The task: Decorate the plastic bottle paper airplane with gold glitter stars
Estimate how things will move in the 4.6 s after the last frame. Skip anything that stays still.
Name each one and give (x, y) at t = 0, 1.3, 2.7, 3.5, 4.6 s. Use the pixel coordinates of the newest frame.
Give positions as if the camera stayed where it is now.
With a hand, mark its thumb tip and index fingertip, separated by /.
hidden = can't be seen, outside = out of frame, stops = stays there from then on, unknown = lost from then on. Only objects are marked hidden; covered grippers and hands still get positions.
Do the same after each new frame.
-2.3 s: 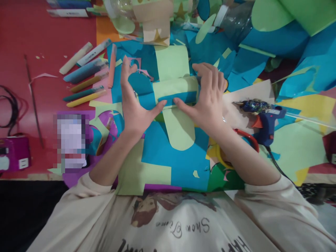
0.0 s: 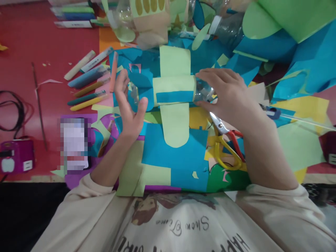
gold marker pen: (106, 137) (106, 137) (190, 133) (200, 130) (207, 116)
left hand: (146, 102)/(127, 72) (149, 96)/(130, 67) (172, 132)/(167, 131) (163, 129)/(170, 128) (168, 129)/(169, 107)
right hand: (197, 101)/(191, 80) (194, 104)/(188, 81) (178, 139)/(174, 132) (192, 125)/(189, 131) (211, 105)/(193, 114)

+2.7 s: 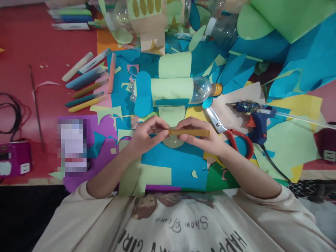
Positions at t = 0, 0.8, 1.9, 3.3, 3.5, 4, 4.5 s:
gold marker pen: (189, 132) (198, 129) (205, 115) (206, 143) (203, 136) (193, 137) (209, 118)
left hand: (171, 131)/(166, 131) (162, 129)/(168, 128) (167, 129)/(168, 107) (170, 136)/(170, 114) (170, 136)/(171, 114) (170, 138)/(168, 111) (169, 138)/(167, 110)
right hand: (177, 138)/(173, 131) (191, 124)/(188, 130) (209, 104)/(191, 113) (194, 149)/(189, 140) (192, 142)/(183, 136) (184, 145)/(175, 138) (196, 115)/(195, 117)

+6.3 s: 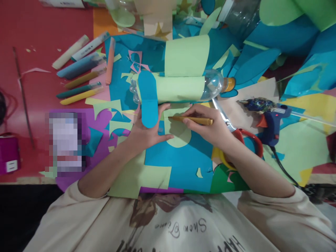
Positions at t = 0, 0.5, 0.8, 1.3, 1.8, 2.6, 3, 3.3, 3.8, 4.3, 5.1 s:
gold marker pen: (191, 120) (197, 120) (202, 118) (210, 116) (215, 116) (217, 124) (214, 126) (210, 130) (206, 136) (201, 142) (193, 150)
left hand: (175, 137)/(169, 106) (176, 138)/(167, 106) (175, 137)/(168, 106) (175, 137)/(166, 106) (173, 137)/(168, 106) (173, 136)/(170, 106) (174, 135)/(170, 107) (174, 135)/(169, 107) (175, 136)/(170, 106) (176, 136)/(170, 107) (169, 128)/(171, 108)
right hand: (182, 119)/(183, 122) (189, 118)/(190, 122) (193, 117)/(196, 122) (203, 115)/(207, 120) (208, 114)/(212, 121) (200, 120)/(204, 122) (198, 121)/(201, 125) (195, 126)/(198, 130) (191, 133)/(193, 138) (186, 140)/(189, 143) (181, 147)/(183, 150)

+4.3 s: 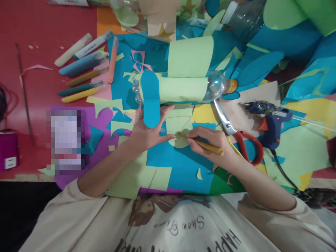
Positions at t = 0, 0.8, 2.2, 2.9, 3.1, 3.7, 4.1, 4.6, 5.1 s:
gold marker pen: (202, 143) (194, 151) (202, 120) (199, 119) (199, 121) (197, 129) (194, 136) (192, 141) (208, 120)
left hand: (176, 137)/(172, 107) (169, 128)/(172, 108) (170, 129)/(173, 107) (170, 130)/(173, 108) (170, 129)/(172, 108) (171, 129)/(172, 109) (169, 128)/(172, 109) stops
right hand: (187, 141)/(190, 144) (182, 148)/(183, 151) (190, 118)/(187, 115) (188, 117)/(183, 115) (188, 119)/(183, 118) (184, 127)/(181, 131) (181, 135)/(182, 141) (179, 142)/(184, 149) (194, 118)/(189, 119)

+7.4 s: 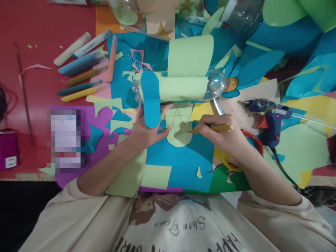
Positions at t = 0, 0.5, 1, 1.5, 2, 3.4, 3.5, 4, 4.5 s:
gold marker pen: (211, 129) (211, 132) (215, 123) (195, 122) (187, 119) (201, 129) (204, 132) (213, 138) (232, 126)
right hand: (200, 127)/(206, 136) (200, 132)/(211, 138) (201, 116)/(193, 124) (179, 122)/(179, 122) (173, 118)/(181, 124) (189, 131)/(198, 136) (191, 133)/(198, 138) (198, 138)/(204, 144) (208, 126)/(213, 136)

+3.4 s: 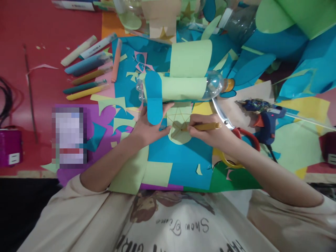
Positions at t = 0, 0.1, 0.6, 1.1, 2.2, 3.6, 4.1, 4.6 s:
gold marker pen: (201, 127) (203, 129) (213, 135) (230, 123) (198, 124) (197, 134) (209, 121) (200, 123)
right hand: (189, 128)/(198, 133) (191, 130)/(198, 134) (198, 136)/(204, 141) (207, 124)/(213, 133) (180, 122)/(186, 124) (180, 134)/(191, 139) (187, 118)/(192, 128) (183, 122)/(182, 125)

